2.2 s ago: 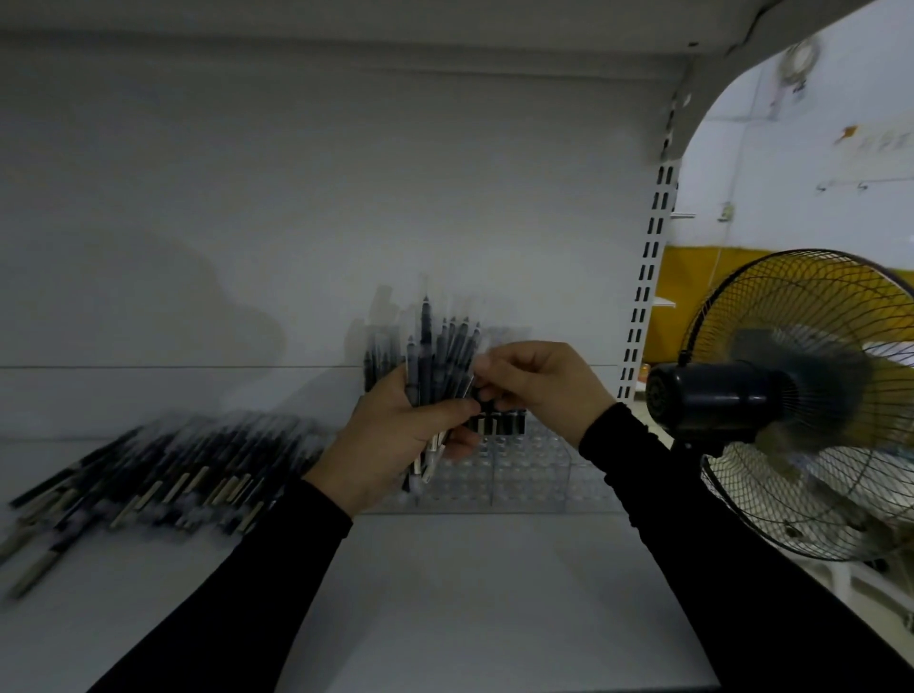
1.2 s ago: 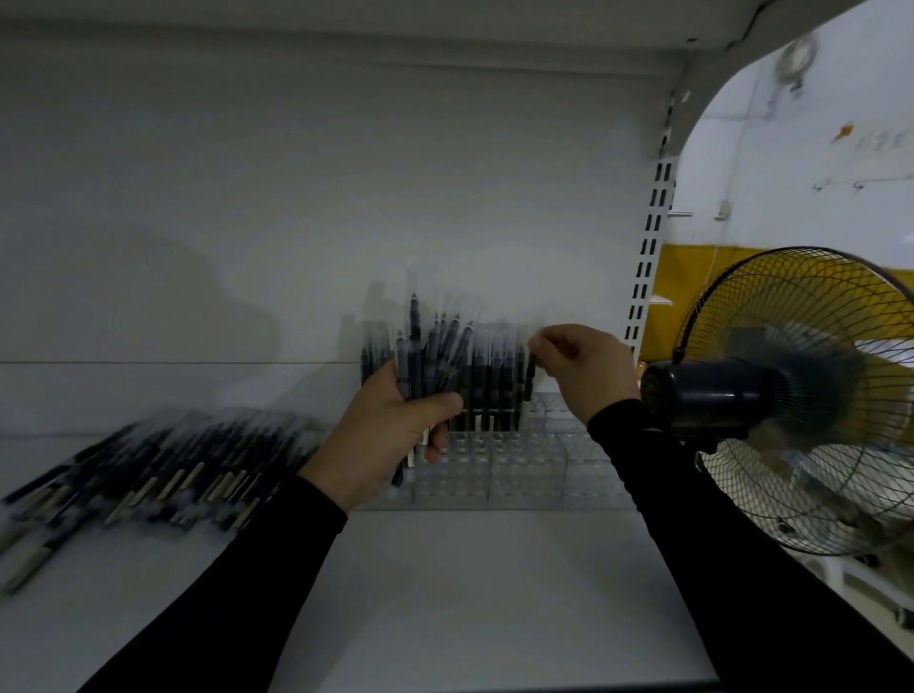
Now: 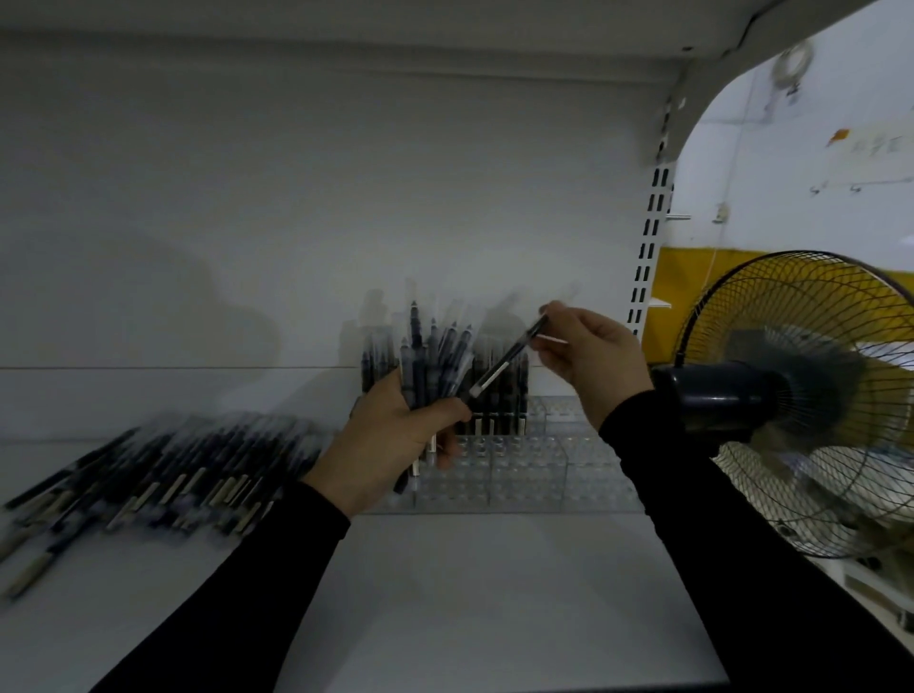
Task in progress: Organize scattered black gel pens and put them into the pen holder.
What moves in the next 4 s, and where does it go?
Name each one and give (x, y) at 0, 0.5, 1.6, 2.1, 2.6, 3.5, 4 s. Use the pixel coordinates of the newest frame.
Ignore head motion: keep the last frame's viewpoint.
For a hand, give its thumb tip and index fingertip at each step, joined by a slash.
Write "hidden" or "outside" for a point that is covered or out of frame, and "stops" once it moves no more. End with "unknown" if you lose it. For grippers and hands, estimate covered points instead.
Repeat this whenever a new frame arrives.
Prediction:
black gel pen: (508, 357) (551, 352) hidden hidden hidden hidden hidden
black gel pen: hidden (457, 390) (459, 387) (552, 345) (542, 362) hidden hidden
black gel pen: hidden hidden hidden hidden hidden (477, 361) (543, 335)
right hand: (552, 305)/(537, 317) (564, 310)/(561, 313) (471, 370)/(465, 383) (596, 292)/(589, 297) (549, 321)/(551, 324) (509, 323)/(508, 358) (578, 292)/(569, 298)

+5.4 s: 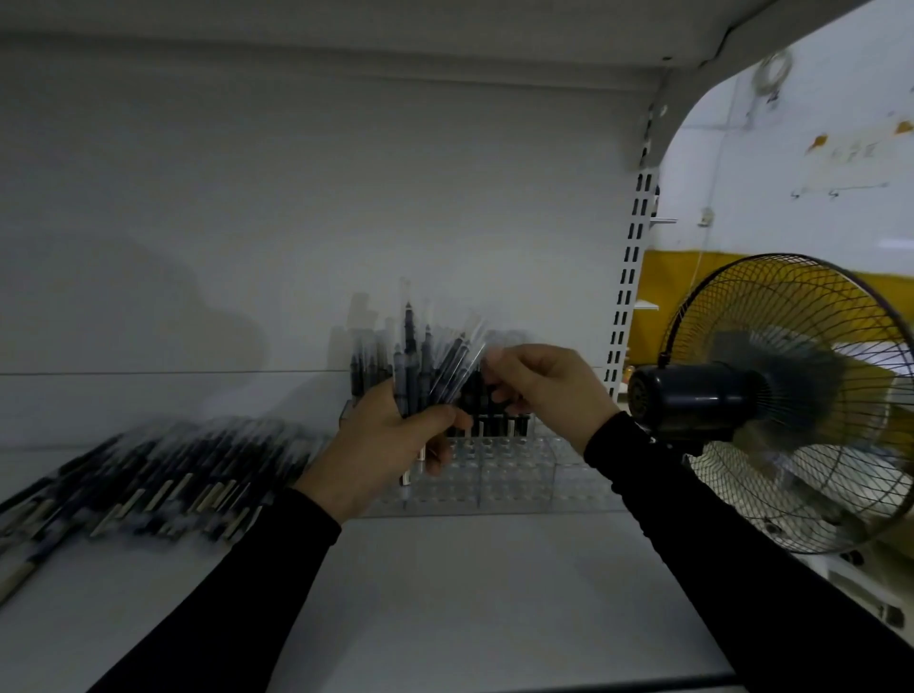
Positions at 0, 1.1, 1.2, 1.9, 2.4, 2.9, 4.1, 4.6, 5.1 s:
black gel pen: (463, 380) (551, 346) (546, 358) (539, 386) hidden hidden hidden hidden hidden
black gel pen: hidden hidden hidden hidden (462, 365) (531, 346) (542, 386) hidden hidden
black gel pen: hidden hidden hidden hidden hidden hidden hidden (463, 377) (544, 347)
black gel pen: hidden hidden hidden hidden hidden (412, 336) (425, 334) (441, 338) (433, 338)
left hand: (451, 408)/(467, 413) (445, 387)/(433, 422) (445, 387)/(435, 423) (445, 388)/(437, 422) (453, 395)/(450, 408) (452, 396)/(450, 410) (453, 387)/(438, 413) (458, 400)/(450, 406) (450, 393)/(448, 408)
right hand: (488, 352)/(482, 372) (564, 307)/(559, 312) (558, 313)/(554, 318) (545, 351)/(548, 369) (491, 337)/(475, 357) (566, 295)/(557, 302) (553, 353)/(550, 370) (478, 358)/(470, 370) (573, 305)/(564, 310)

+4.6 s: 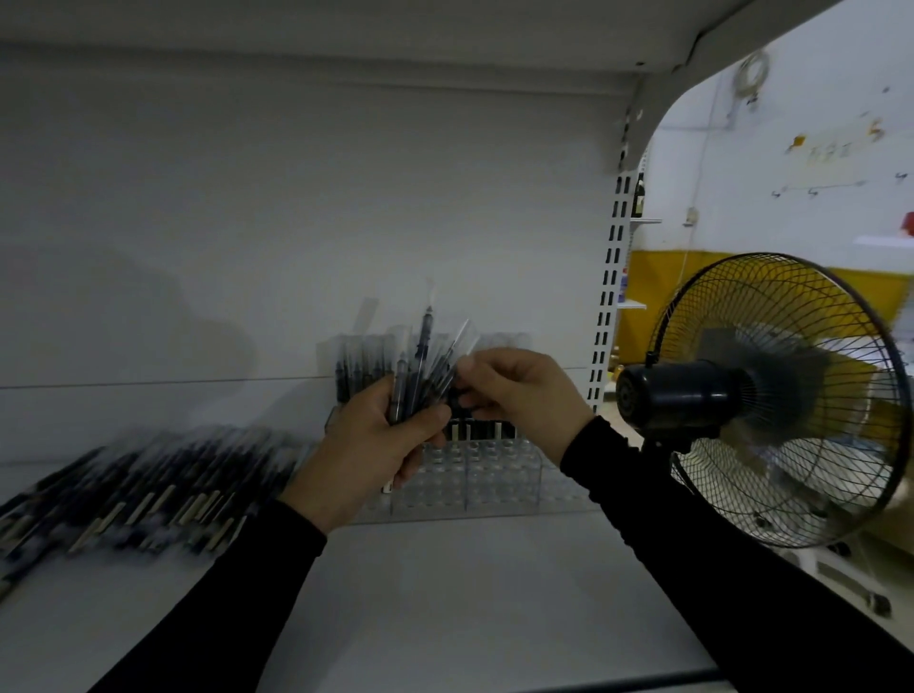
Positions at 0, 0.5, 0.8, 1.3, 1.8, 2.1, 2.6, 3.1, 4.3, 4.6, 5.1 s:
black gel pen: (447, 381) (528, 349) (541, 368) (535, 370) (529, 392) hidden hidden hidden hidden hidden hidden
black gel pen: hidden (449, 369) (448, 370) (449, 372) (452, 371) (457, 377) (525, 347) (549, 353) hidden hidden hidden
black gel pen: (424, 343) (416, 342) (417, 345) (419, 346) (421, 344) (430, 347) (440, 353) (446, 357) (460, 368) (495, 351) (563, 347)
left hand: (443, 404)/(434, 411) (435, 398)/(433, 413) (435, 398)/(431, 412) (435, 398)/(433, 412) (438, 397)/(437, 410) (443, 401)/(443, 404) (444, 401)/(440, 412) (446, 393)/(433, 426) (453, 407)/(454, 414) (449, 398)/(451, 421) (441, 402)/(456, 407)
right hand: (461, 361)/(454, 374) (555, 307)/(547, 312) (555, 320)/(548, 327) (542, 323)/(541, 328) (533, 357)/(537, 365) (493, 346)/(488, 376) (561, 303)/(547, 310) (559, 310)/(554, 317) (491, 325)/(478, 347) (528, 309)/(521, 313) (576, 309)/(575, 315)

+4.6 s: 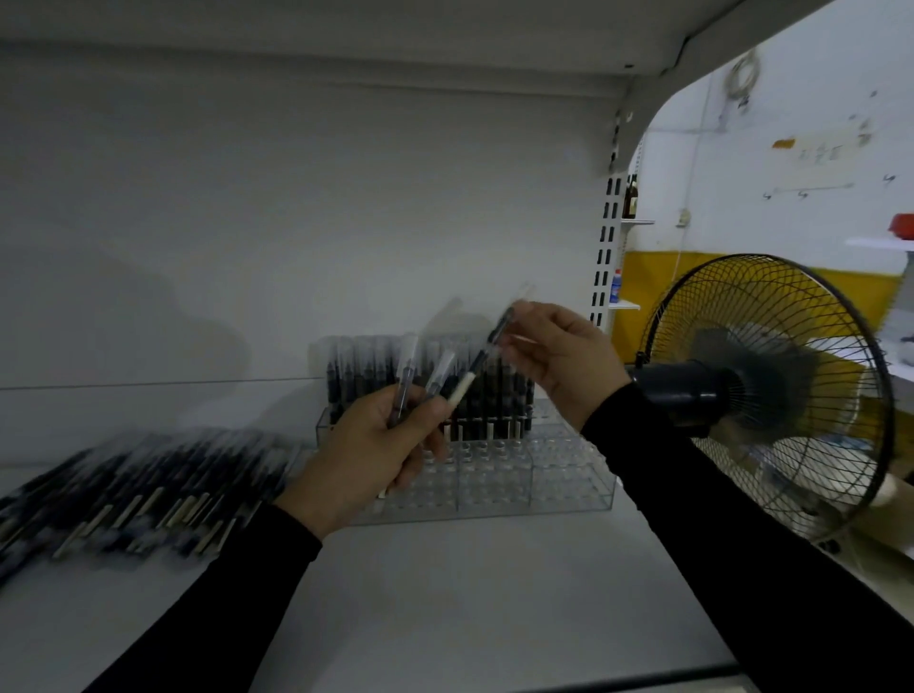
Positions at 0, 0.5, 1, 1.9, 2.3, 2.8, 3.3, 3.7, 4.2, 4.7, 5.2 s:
black gel pen: (486, 351) (554, 348) (534, 385) hidden hidden hidden hidden hidden hidden hidden hidden
black gel pen: (431, 391) (431, 392) (427, 387) (440, 386) (549, 344) (542, 375) hidden hidden hidden hidden hidden
black gel pen: (401, 396) (404, 396) (400, 395) (400, 394) (409, 398) (413, 402) (418, 402) (478, 409) (571, 363) (554, 366) (546, 384)
left hand: (440, 399)/(441, 422) (432, 403)/(447, 408) (427, 401)/(443, 406) (435, 398)/(448, 408) (426, 397)/(427, 415) (422, 400)/(434, 403) (428, 402)/(436, 406) (488, 413)/(494, 415) (541, 472)/(497, 416) (529, 496)/(501, 422) (529, 497)/(503, 422)
right hand: (518, 310)/(511, 314) (566, 310)/(566, 316) (536, 356)/(539, 361) (455, 355)/(452, 370) (577, 291)/(569, 292) (545, 333)/(543, 347) (543, 350)/(544, 358) (512, 351)/(498, 364) (596, 310)/(589, 316) (564, 315)/(560, 322) (548, 351)/(552, 367)

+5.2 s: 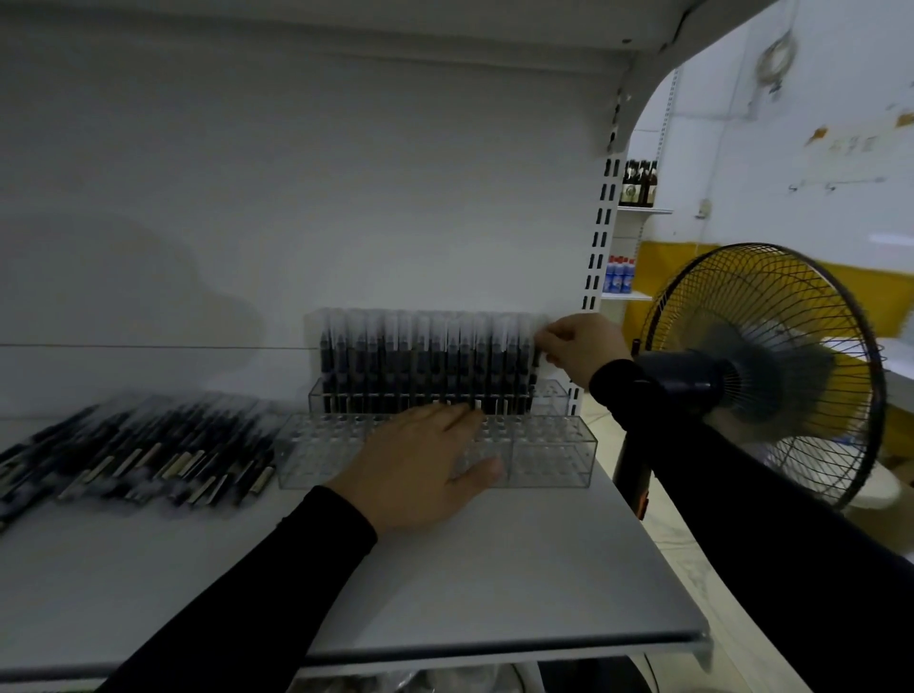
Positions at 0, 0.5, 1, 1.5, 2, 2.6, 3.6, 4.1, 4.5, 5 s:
bunch of black gel pens: hidden hidden hidden hidden (44, 456) (20, 454) (109, 347) (309, 331) (417, 338) (414, 346)
black gel pen: hidden hidden hidden hidden hidden hidden (124, 447) (462, 347) (567, 329) (538, 366)
left hand: (503, 467)/(487, 398) (470, 438)/(445, 389) (70, 440)/(48, 398) (131, 441)/(84, 412) (101, 457)/(49, 445) (81, 455)/(40, 440) (149, 355)/(147, 336) (343, 341)/(326, 331) (448, 349)/(434, 335) (444, 357)/(433, 344)
right hand: (538, 332)/(542, 348) (510, 335)/(516, 323) (205, 433)/(228, 388) (108, 478)/(163, 417) (89, 484)/(157, 419) (104, 460)/(163, 422) (100, 423)/(145, 392) (469, 323)/(467, 309) (572, 311)/(574, 308) (538, 354)/(541, 349)

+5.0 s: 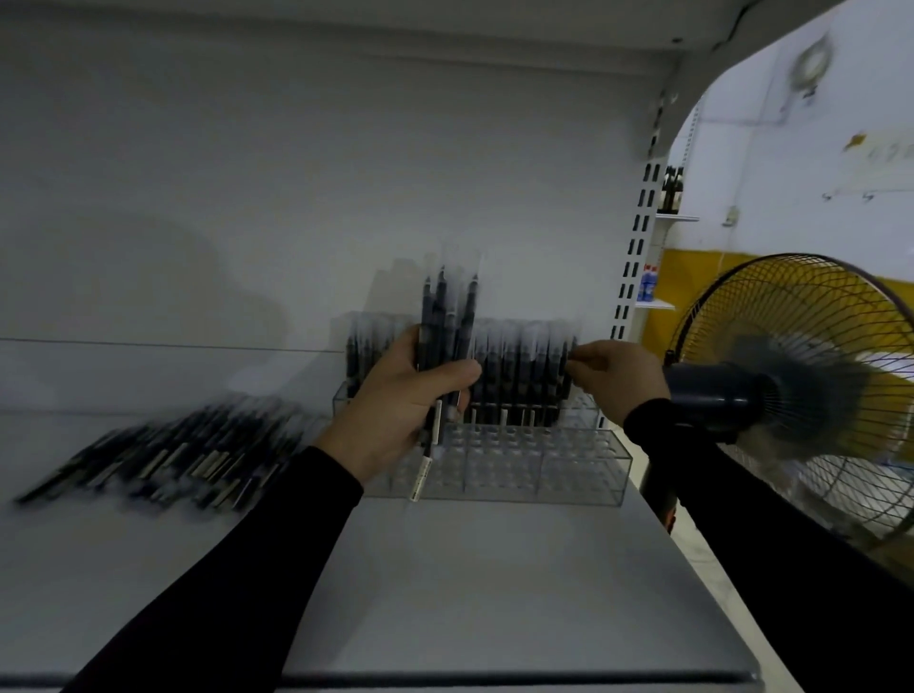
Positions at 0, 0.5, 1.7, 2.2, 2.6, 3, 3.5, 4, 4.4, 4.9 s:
bunch of black gel pens: (444, 353) (463, 359) (457, 370) (459, 367) (465, 372) (470, 375) (465, 375) (462, 373) (465, 374) (468, 381)
black gel pen: hidden hidden (583, 354) (569, 390) hidden hidden hidden hidden hidden hidden
black gel pen: hidden hidden (446, 448) (445, 449) (451, 454) (472, 429) (614, 346) (584, 355) (580, 370) hidden
left hand: (475, 366)/(463, 351) (496, 385)/(482, 361) (487, 387)/(477, 378) (487, 388)/(480, 377) (498, 399)/(486, 379) (505, 405)/(492, 374) (497, 397)/(485, 385) (492, 393)/(480, 383) (494, 397)/(482, 388) (503, 408)/(494, 391)
right hand: (568, 364)/(570, 358) (567, 322)/(564, 344) (593, 328)/(589, 331) (577, 370)/(575, 376) (549, 356)/(548, 377) (517, 364)/(508, 376) (650, 287)/(640, 288) (594, 309)/(592, 313) (593, 335)/(595, 339) (535, 333)/(527, 350)

